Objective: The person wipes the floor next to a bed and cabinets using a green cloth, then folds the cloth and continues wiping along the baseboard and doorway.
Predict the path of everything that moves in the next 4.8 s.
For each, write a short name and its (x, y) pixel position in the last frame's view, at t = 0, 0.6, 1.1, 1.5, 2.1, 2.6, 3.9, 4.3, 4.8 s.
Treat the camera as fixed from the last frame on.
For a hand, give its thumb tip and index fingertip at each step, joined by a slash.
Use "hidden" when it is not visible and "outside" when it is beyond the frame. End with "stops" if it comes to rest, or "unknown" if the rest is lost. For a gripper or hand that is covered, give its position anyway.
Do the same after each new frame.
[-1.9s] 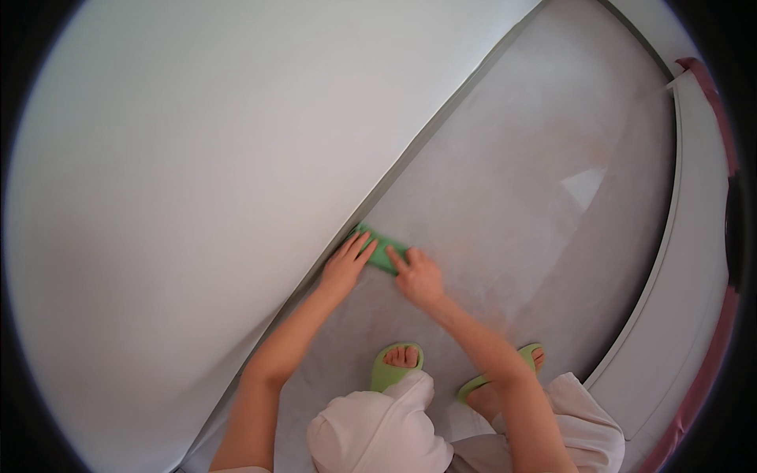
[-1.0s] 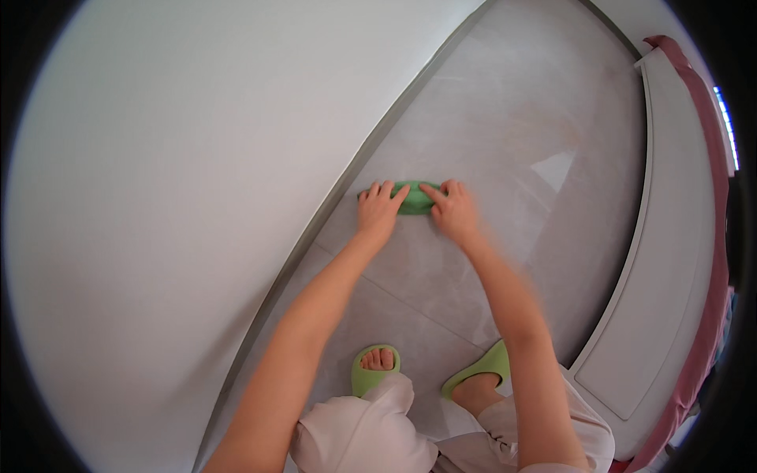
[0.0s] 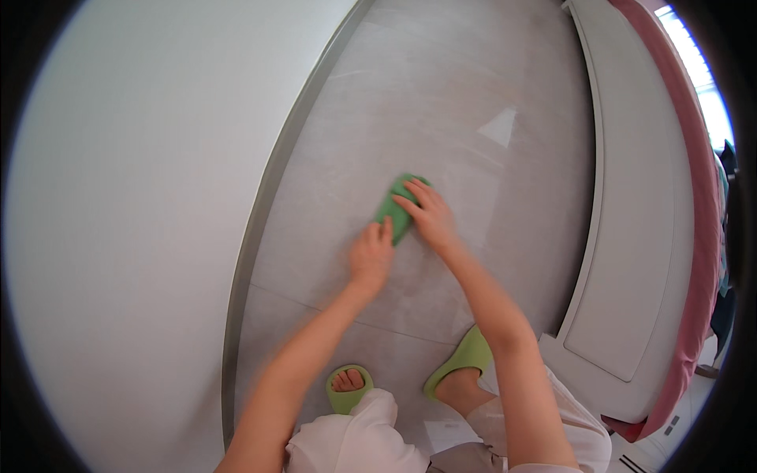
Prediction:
green cloth: (397, 209) (246, 388) outside outside outside outside outside outside outside
left hand: (385, 246)/(386, 222) (239, 408)/(236, 397) outside outside outside outside outside outside outside
right hand: (412, 213)/(400, 200) (254, 392)/(246, 377) outside outside outside outside outside outside outside

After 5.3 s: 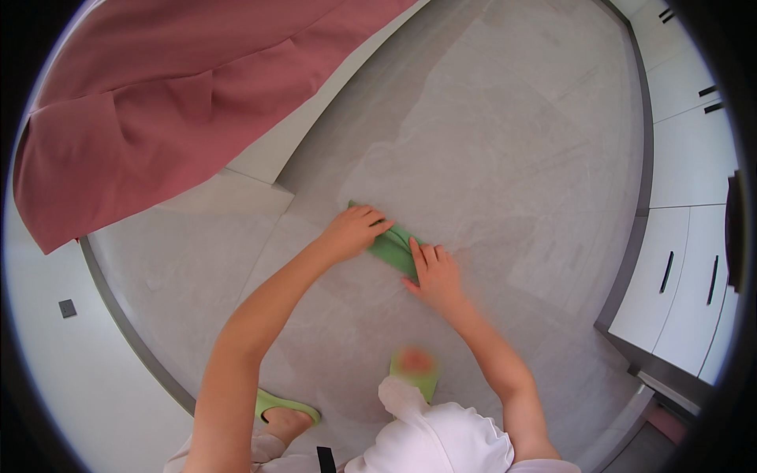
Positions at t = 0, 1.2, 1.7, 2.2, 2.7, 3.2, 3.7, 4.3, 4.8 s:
green cloth: (393, 245) (322, 280) (367, 256) (364, 247) (387, 243) (469, 333) (415, 279) (464, 340) (434, 205)
left hand: (373, 234)/(388, 221) (316, 294)/(321, 275) (358, 258)/(363, 242) (363, 259)/(362, 242) (384, 263)/(377, 249) (471, 345)/(460, 336) (416, 299)/(406, 285) (474, 354)/(461, 352) (431, 233)/(426, 211)
right hand: (416, 267)/(415, 240) (356, 302)/(343, 281) (393, 272)/(380, 244) (400, 250)/(375, 234) (417, 236)/(397, 240) (487, 310)/(472, 321) (443, 264)/(423, 273) (466, 324)/(457, 334) (455, 194)/(438, 194)

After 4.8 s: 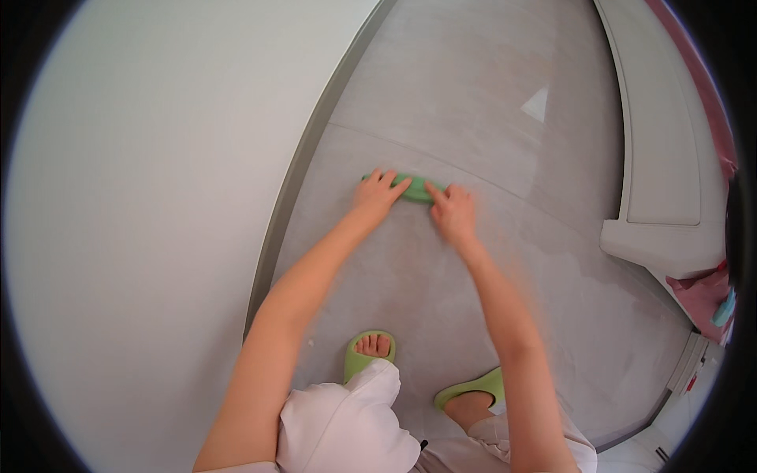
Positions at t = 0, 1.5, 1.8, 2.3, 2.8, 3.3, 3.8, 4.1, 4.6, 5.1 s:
green cloth: (413, 188) (466, 265) (500, 204) (467, 365) (524, 246) (476, 413) (508, 347) (522, 347) (486, 444) (476, 339)
left hand: (385, 197)/(403, 182) (441, 280)/(458, 262) (480, 220)/(495, 196) (441, 365)/(465, 363) (503, 245)/(526, 239) (447, 415)/(467, 410) (478, 352)/(504, 342) (492, 360)/(518, 345) (470, 437)/(490, 439) (469, 357)/(481, 339)
right hand: (433, 207)/(425, 188) (485, 267)/(480, 258) (512, 205)/(509, 194) (479, 370)/(481, 360) (537, 251)/(536, 240) (484, 418)/(484, 413) (517, 348)/(517, 347) (527, 346)/(530, 340) (487, 449)/(496, 443) (480, 322)/(482, 322)

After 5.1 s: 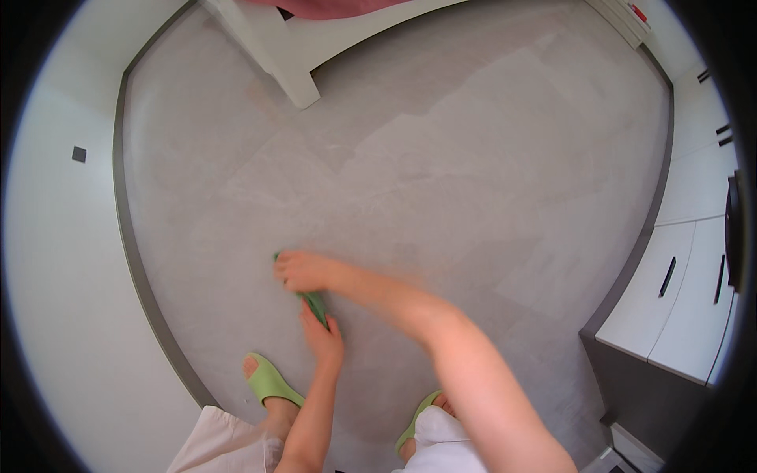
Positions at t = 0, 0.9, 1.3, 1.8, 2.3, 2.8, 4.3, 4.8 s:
green cloth: (309, 298) (521, 275) (522, 385) (481, 250) (551, 355) (527, 293) (294, 281) (227, 334)
left hand: (327, 316)/(302, 296) (499, 304)/(515, 285) (496, 385)/(518, 378) (444, 275)/(461, 254) (530, 355)/(544, 347) (519, 292)/(531, 286) (296, 289)/(297, 276) (224, 342)/(220, 329)
right hand: (294, 285)/(296, 282) (533, 274)/(531, 264) (530, 389)/(535, 376) (495, 252)/(494, 242) (556, 370)/(563, 355) (522, 327)/(538, 304) (322, 313)/(311, 286) (249, 335)/(232, 332)

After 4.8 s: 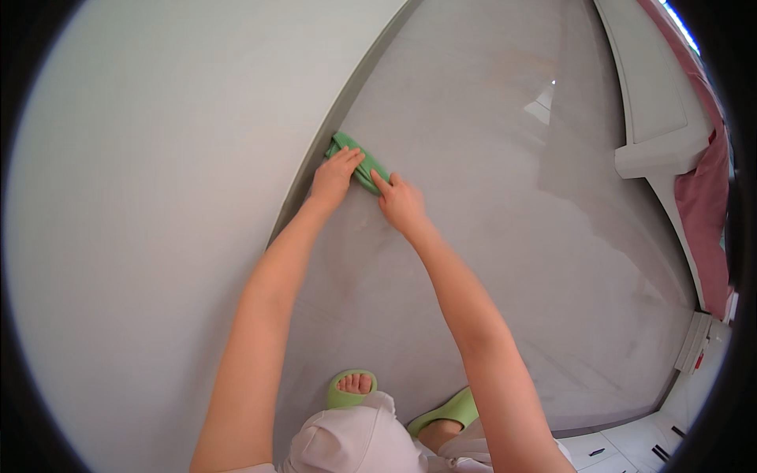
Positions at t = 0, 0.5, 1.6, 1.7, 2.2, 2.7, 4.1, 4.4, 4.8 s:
green cloth: (363, 167) (285, 347) (271, 358) (265, 370) (353, 237) (349, 305) (479, 313) (492, 282) (459, 437)
left hand: (348, 167)/(360, 154) (277, 356)/(277, 342) (263, 371)/(263, 356) (263, 382)/(259, 369) (340, 258)/(340, 243) (325, 311)/(342, 296) (458, 317)/(473, 309) (466, 289)/(493, 279) (430, 438)/(456, 434)
right hand: (383, 196)/(372, 172) (313, 358)/(293, 348) (295, 364)/(280, 356) (283, 369)/(273, 364) (374, 228)/(363, 222) (380, 321)/(370, 305) (494, 312)/(495, 307) (508, 287)/(508, 282) (464, 444)/(467, 439)

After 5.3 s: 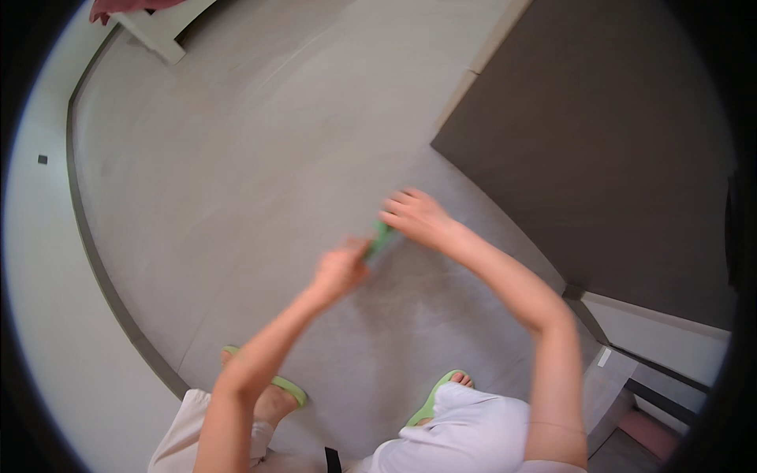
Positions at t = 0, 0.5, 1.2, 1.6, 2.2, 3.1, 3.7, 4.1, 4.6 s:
green cloth: (380, 236) (421, 236) (425, 209) (432, 203) (532, 285) (512, 261) (372, 278) (479, 265) (322, 234)
left hand: (360, 268)/(368, 243) (414, 278)/(416, 242) (402, 235)/(412, 208) (414, 236)/(423, 209) (510, 294)/(527, 286) (499, 253)/(512, 255) (360, 283)/(366, 272) (481, 270)/(484, 265) (320, 237)/(327, 224)
right hand: (395, 221)/(391, 219) (430, 232)/(426, 225) (443, 198)/(442, 198) (440, 191)/(440, 186) (543, 290)/(546, 285) (509, 292)/(523, 271) (397, 301)/(389, 277) (475, 304)/(489, 276) (340, 276)/(341, 237)

